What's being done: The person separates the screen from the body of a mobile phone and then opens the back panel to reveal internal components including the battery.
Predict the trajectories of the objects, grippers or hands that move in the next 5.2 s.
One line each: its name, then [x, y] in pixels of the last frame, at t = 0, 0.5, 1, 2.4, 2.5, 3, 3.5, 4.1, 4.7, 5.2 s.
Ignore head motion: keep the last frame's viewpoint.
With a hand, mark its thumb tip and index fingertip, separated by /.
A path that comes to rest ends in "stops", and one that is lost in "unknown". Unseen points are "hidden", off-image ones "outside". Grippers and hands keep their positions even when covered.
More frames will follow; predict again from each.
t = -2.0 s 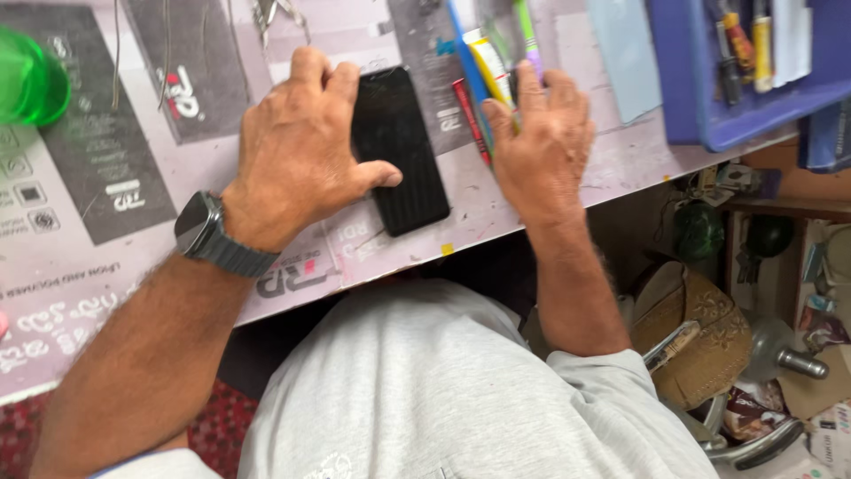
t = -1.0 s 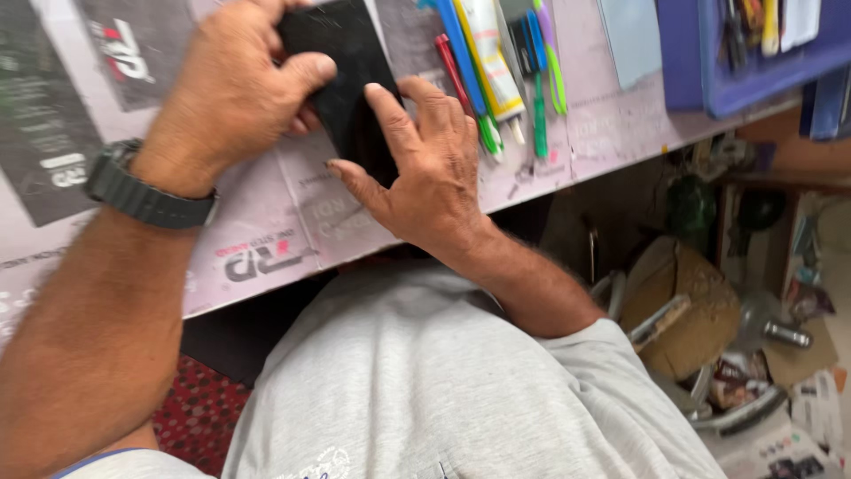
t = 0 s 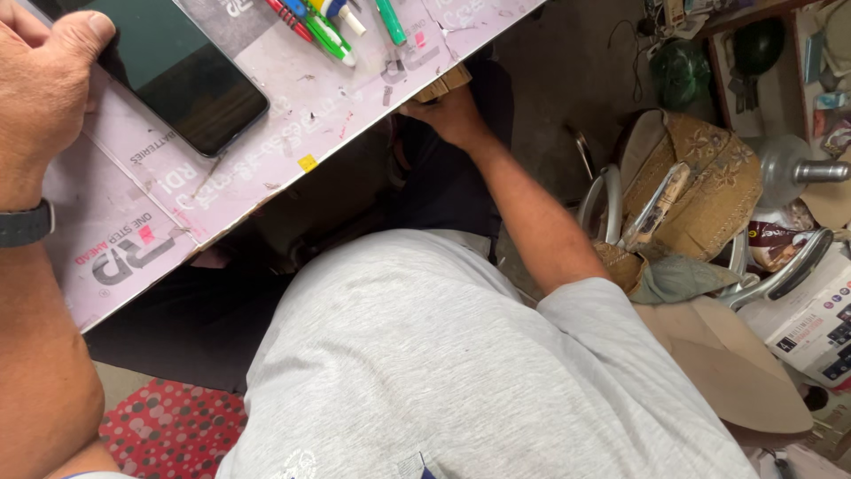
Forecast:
dark blue smartphone with black screen: [166, 60] [158, 81] [145, 57] [145, 57] [145, 57] [145, 57] [145, 57] [145, 57] [120, 50] [135, 41]
pen with orange cord and ejector pin: hidden [448, 152] outside [82, 33] outside [78, 32] [166, 98] [221, 65] [213, 67] [138, 0]
left hand: [85, 42]/[71, 69] [59, 61]/[65, 86] [175, 177]/[249, 99] [132, 125]/[125, 90] [85, 97]/[76, 68] [110, 65]/[114, 91] [108, 70]/[144, 92] [53, 75]/[42, 76] [95, 23]/[107, 19] [61, 14]/outside
right hand: [397, 108]/[414, 50] [461, 195]/[443, 178] outside [127, 35]/[101, 7] [150, 20]/outside [136, 39]/outside [173, 115]/[135, 76] [183, 42]/[180, 48] [179, 50]/[172, 58] outside

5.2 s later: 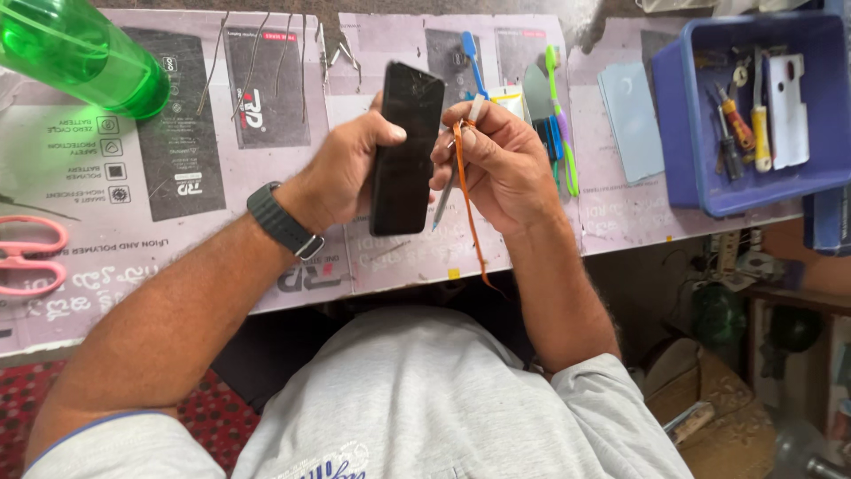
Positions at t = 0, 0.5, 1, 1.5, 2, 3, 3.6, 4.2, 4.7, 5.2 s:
dark blue smartphone with black screen: [407, 150] [416, 182] [412, 174] stops
pen with orange cord and ejector pin: [460, 149] [476, 128] [465, 134] [469, 131] [467, 133] [473, 136] [470, 136] [458, 139] [447, 140] [439, 140]
left hand: [397, 129]/[427, 118] [445, 189]/[426, 93] [443, 180]/[413, 91] [445, 182]/[413, 91] [444, 180]/[412, 91] [444, 179]/[403, 92] [446, 182]/[403, 92] [451, 182]/[402, 92] [450, 177]/[403, 91] [448, 172]/[404, 92]
right hand: [469, 129]/[450, 116] [465, 133]/[473, 116] [454, 137]/[462, 120] [457, 133]/[465, 117] [456, 135]/[464, 118] [460, 134]/[467, 123] [457, 136]/[464, 125] [443, 135]/[450, 120] [435, 131]/[446, 124] [427, 129]/[438, 123]

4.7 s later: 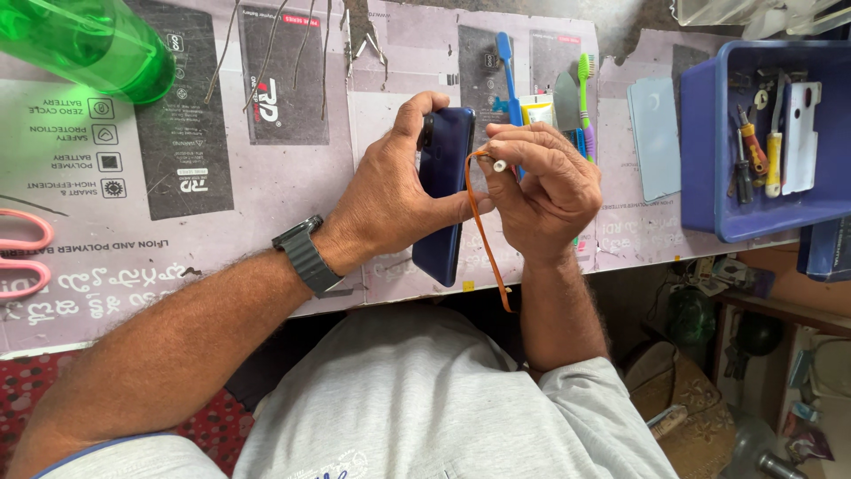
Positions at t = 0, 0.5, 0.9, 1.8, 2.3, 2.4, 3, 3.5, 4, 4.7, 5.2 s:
dark blue smartphone with black screen: [444, 194] [441, 192] [440, 191] [439, 191] [439, 191] [439, 191] [440, 191] [441, 190] [439, 190] [430, 187] [420, 186]
pen with orange cord and ejector pin: [495, 165] [487, 165] [486, 163] [487, 163] [487, 163] [486, 163] [497, 164] [497, 163] [485, 163] [507, 329] [483, 333]
left hand: [492, 204]/[444, 100] [488, 198]/[445, 102] [487, 195]/[445, 102] [486, 193]/[443, 99] [486, 193]/[443, 100] [486, 192]/[442, 97] [485, 197]/[445, 100] [483, 195]/[443, 101] [486, 191]/[445, 97] [447, 185]/[443, 87] [421, 184]/[442, 85]
right hand: [481, 153]/[496, 149] [475, 152]/[489, 148] [474, 152]/[488, 148] [472, 152]/[489, 147] [473, 151]/[489, 147] [471, 150]/[487, 146] [481, 150]/[495, 148] [481, 147]/[496, 148] [473, 149]/[488, 147] [513, 323]/[510, 312] [508, 296]/[498, 276]

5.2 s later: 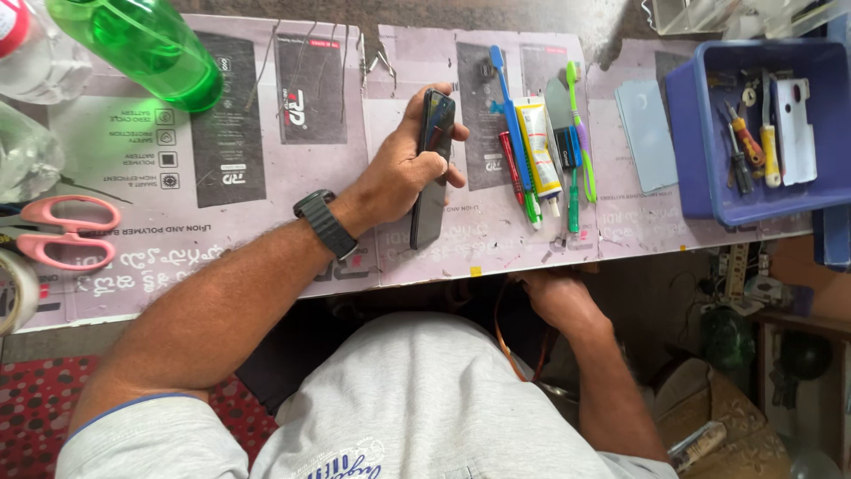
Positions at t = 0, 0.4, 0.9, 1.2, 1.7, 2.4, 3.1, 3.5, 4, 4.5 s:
dark blue smartphone with black screen: [432, 169] [440, 156] [440, 132] [452, 130] [446, 131] stops
left hand: [432, 166]/[446, 83] [428, 139]/[460, 109] [431, 108]/[440, 84] [409, 72]/[428, 64] [411, 82]/[418, 65] [401, 83]/[410, 73] [398, 85]/[405, 71] [396, 87]/[403, 72] [396, 80]/[402, 64] [395, 85]/[399, 60]
right hand: [524, 289]/[514, 270] [455, 209]/[484, 136] [450, 105]/[458, 60] [464, 107]/[447, 79] [458, 111]/[448, 81] [450, 116]/[449, 75] stops

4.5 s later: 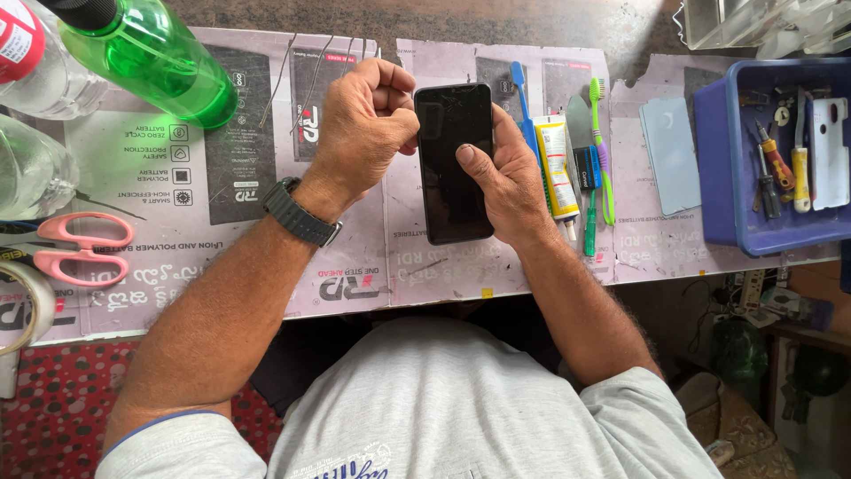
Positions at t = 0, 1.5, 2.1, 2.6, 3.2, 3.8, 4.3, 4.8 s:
left hand: [409, 113]/[414, 88] [410, 118]/[400, 80] [408, 99]/[414, 94] [414, 101]/[419, 114] [411, 101]/[415, 112] [410, 100]/[415, 111] [421, 94]/[420, 111] [417, 97]/[418, 111]
right hand: [462, 149]/[466, 102] [460, 151]/[466, 101] [473, 145]/[474, 99] [476, 137]/[474, 95] stops

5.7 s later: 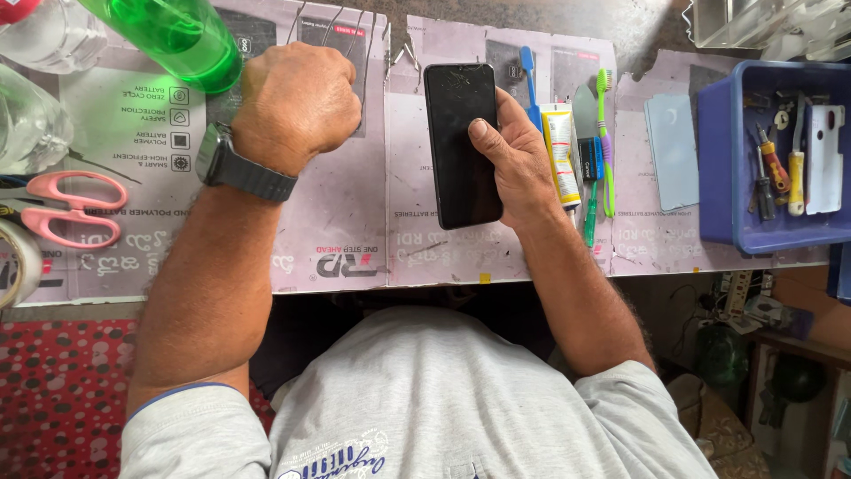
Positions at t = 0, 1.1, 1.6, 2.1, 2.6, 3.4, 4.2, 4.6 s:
left hand: [333, 98]/[338, 96] [454, 100]/[471, 63] [434, 102]/[466, 71] [425, 102]/[458, 71] [419, 103]/[448, 76] [410, 103]/[437, 83] stops
right hand: [476, 124]/[468, 84] [481, 171]/[458, 81] [454, 178]/[484, 68] [452, 179]/[489, 66] [445, 181]/[485, 67] [439, 183]/[477, 69] stops

